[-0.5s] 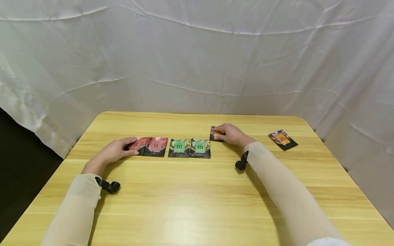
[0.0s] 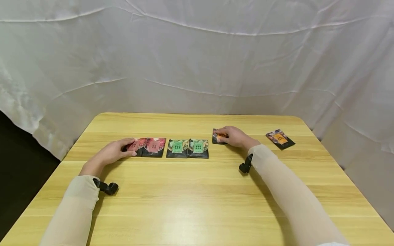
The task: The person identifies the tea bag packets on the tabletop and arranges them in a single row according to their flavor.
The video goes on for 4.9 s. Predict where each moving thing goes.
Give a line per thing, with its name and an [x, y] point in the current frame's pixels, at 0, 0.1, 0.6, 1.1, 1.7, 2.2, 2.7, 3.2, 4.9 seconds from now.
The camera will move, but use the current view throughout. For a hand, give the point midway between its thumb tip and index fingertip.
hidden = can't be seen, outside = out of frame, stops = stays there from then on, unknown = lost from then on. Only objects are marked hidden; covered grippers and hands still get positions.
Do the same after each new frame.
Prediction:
orange and black tea bag packet: [222, 136] [223, 137] [225, 142] [225, 147] stops
right hand: [217, 135] [217, 136] [220, 141] [219, 146] [219, 149] [219, 149] [218, 149] [224, 145] [276, 135]

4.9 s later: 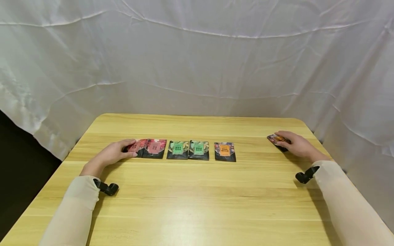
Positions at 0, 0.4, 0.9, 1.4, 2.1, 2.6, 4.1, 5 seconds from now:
orange and black tea bag packet: [281, 142] [281, 142] [281, 141] [281, 141] [278, 141] [277, 142] [263, 148] [250, 151]
right hand: [277, 137] [279, 139] [278, 139] [278, 139] [271, 139] [271, 141] [256, 146] [244, 153]

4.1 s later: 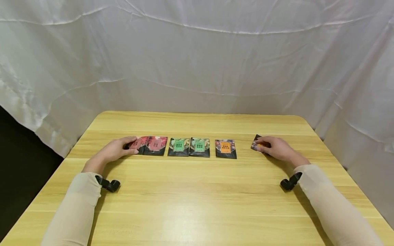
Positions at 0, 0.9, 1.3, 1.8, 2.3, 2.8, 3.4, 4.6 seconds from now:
orange and black tea bag packet: [263, 145] [251, 148] [249, 149] [251, 149] [257, 152] [256, 152] [252, 151] [246, 149]
right hand: [257, 144] [245, 150] [243, 151] [244, 150] [251, 146] [254, 147] [248, 149] [242, 146]

